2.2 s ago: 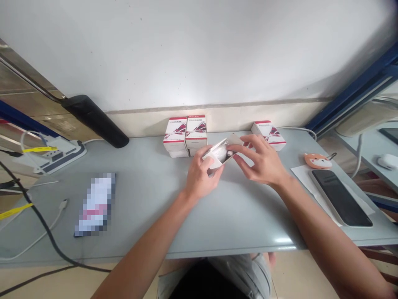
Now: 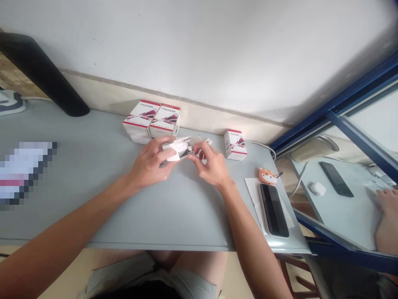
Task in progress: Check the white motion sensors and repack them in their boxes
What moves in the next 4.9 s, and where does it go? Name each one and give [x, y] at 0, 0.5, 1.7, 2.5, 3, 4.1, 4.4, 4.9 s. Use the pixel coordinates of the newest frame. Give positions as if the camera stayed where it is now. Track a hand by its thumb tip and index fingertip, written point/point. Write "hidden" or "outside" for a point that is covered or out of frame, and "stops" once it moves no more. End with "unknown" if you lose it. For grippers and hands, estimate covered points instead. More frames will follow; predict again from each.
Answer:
red and white cardboard sensor box: [175, 151] [173, 149] [168, 146] [182, 157] [179, 161] [177, 162] [181, 161] [182, 163]
white motion sensor: [180, 148] [178, 145] [173, 143] [184, 154] [187, 158] hidden hidden hidden
small white ball-joint mount piece: [190, 149] [188, 145] hidden hidden [211, 150] stops
left hand: [176, 159]/[174, 156] [177, 157]/[176, 151] [173, 156]/[165, 151] [172, 164]/[180, 163] [169, 169]/[184, 166] [171, 167]/[189, 167] [180, 169]/[195, 173] [181, 172]/[196, 177]
right hand: [189, 157]/[193, 153] [187, 152]/[188, 150] [212, 143]/[211, 145] [215, 140]/[213, 145] [236, 140]/[233, 146] [219, 147]/[219, 152] [217, 146]/[217, 150] [217, 145]/[217, 149]

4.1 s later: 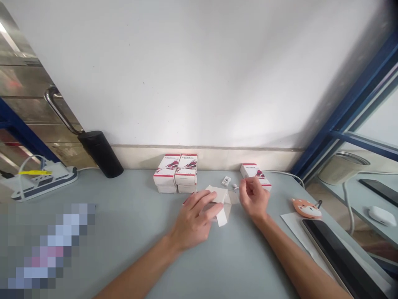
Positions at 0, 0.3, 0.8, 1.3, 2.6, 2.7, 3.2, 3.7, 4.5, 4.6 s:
red and white cardboard sensor box: [210, 205] [212, 203] [214, 205] [210, 206] [211, 212] [213, 212] [216, 208] [220, 239] stops
white motion sensor: hidden hidden hidden hidden hidden hidden [244, 182] [247, 179] [212, 201] [213, 201]
clear plastic bag: hidden hidden hidden hidden hidden hidden [243, 181] [244, 179] [214, 200] [216, 201]
left hand: [203, 212]/[222, 208] [211, 213]/[229, 215] [213, 216]/[231, 219] [207, 210]/[223, 206] [205, 209]/[222, 198] [206, 209]/[224, 198] [209, 209]/[225, 198] [221, 215]/[220, 197] [214, 207]/[211, 203] [217, 208]/[215, 202]
right hand: [244, 182]/[245, 188] [241, 181]/[242, 186] [241, 180]/[242, 185] [239, 180]/[241, 186] [222, 189]/[221, 189] [225, 187]/[225, 188] [254, 171]/[253, 173] [252, 172]/[252, 176] [228, 195]/[225, 187] [226, 195]/[225, 192]

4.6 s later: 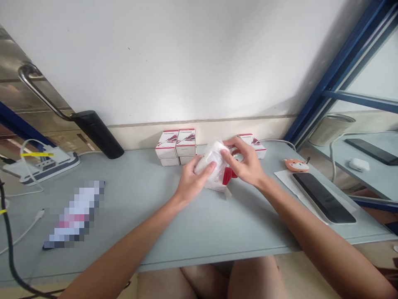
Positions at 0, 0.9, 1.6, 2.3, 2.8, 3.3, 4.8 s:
white motion sensor: [211, 159] [209, 163] [210, 167] [219, 171] [217, 172] [208, 173] [205, 169]
clear plastic bag: [214, 160] [245, 141] [237, 145] stops
left hand: [216, 162]/[214, 162] [205, 158]/[214, 156] [204, 160]/[214, 155] [211, 161]/[223, 161] [211, 162]/[224, 163] [204, 164]/[215, 165] [201, 155]/[215, 161]
right hand: [223, 151]/[222, 151] [259, 129]/[266, 133] [236, 138]/[229, 138] [254, 126]/[252, 137] [293, 114]/[288, 127] [275, 123]/[280, 135] [224, 150]/[231, 160]

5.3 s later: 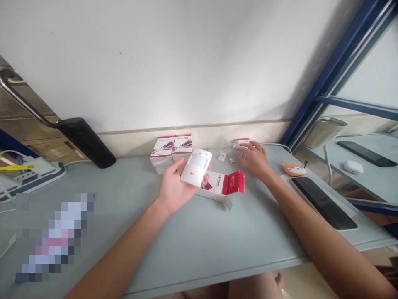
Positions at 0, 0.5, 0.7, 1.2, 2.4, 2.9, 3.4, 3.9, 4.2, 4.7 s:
white motion sensor: [196, 168] [192, 165] [191, 164] [187, 161] [196, 167] [196, 168] [204, 173] [207, 181] [206, 179] [206, 173]
clear plastic bag: [234, 149] [232, 146] [230, 142] [228, 139] [230, 149] [228, 151] [233, 149] [235, 153] [235, 152] [238, 150]
left hand: [187, 158]/[202, 157] [183, 157]/[198, 155] [182, 156]/[197, 154] [177, 154]/[194, 151] [186, 159]/[199, 159] [187, 162]/[202, 159] [195, 169]/[210, 166] [199, 171]/[216, 163] [198, 168]/[209, 155] [199, 167]/[203, 148]
right hand: [238, 155]/[235, 151] [233, 159]/[230, 156] [239, 151]/[235, 146] [251, 141]/[245, 143] [257, 141]/[247, 146] [256, 141]/[246, 147] [258, 141]/[251, 143] [260, 142]/[252, 143] [260, 142]/[252, 144] [263, 141]/[257, 143]

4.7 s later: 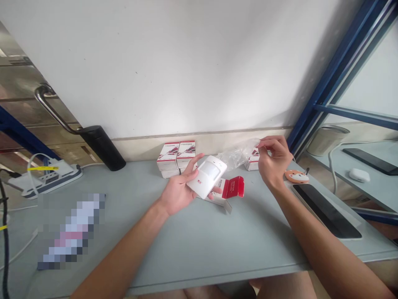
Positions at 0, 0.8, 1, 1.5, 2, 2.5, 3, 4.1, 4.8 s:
white motion sensor: [206, 176] [203, 175] [204, 176] [202, 174] [199, 171] [197, 170] [204, 174] stops
clear plastic bag: [238, 155] [233, 158] [234, 156] [229, 156] [224, 157] [221, 158] stops
left hand: [200, 171]/[205, 153] [196, 168]/[206, 156] [196, 168]/[207, 157] [195, 168]/[205, 156] [192, 168]/[200, 152] [191, 169]/[195, 151] [204, 176]/[203, 155] [211, 177]/[203, 171] [208, 175]/[203, 170]
right hand: [262, 148]/[256, 149] [261, 149]/[252, 151] [259, 150]/[251, 152] [251, 150]/[244, 153] [237, 153]/[238, 143] [234, 155]/[230, 147] [221, 165]/[218, 164] [219, 169]/[212, 162] [219, 169]/[212, 164]

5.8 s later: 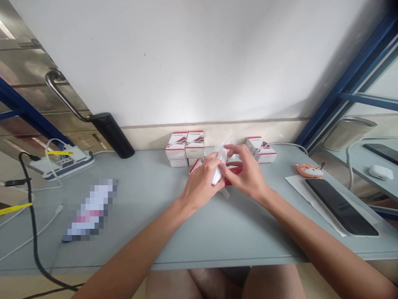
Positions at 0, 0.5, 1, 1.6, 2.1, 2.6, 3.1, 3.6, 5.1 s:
white motion sensor: [219, 166] [215, 167] [214, 157] [216, 157] [217, 158] [219, 157] [219, 155] [220, 158] [202, 152]
clear plastic bag: [224, 148] [231, 139] [218, 134] [221, 138] [218, 143] [218, 149] [218, 150] [220, 154] [208, 153]
left hand: [222, 178]/[221, 165] [219, 173]/[219, 154] [217, 164]/[206, 144] [217, 162]/[213, 148] [214, 160]/[212, 151] [219, 166]/[214, 152] [221, 168]/[214, 154] [224, 171]/[215, 165] [203, 151]/[205, 149]
right hand: [222, 165]/[223, 149] [228, 162]/[223, 154] [228, 154]/[229, 147] [222, 160]/[228, 158] [228, 158]/[220, 154] [229, 158]/[225, 162] [225, 161]/[222, 162] [219, 175]/[219, 166] [217, 170]/[218, 170]

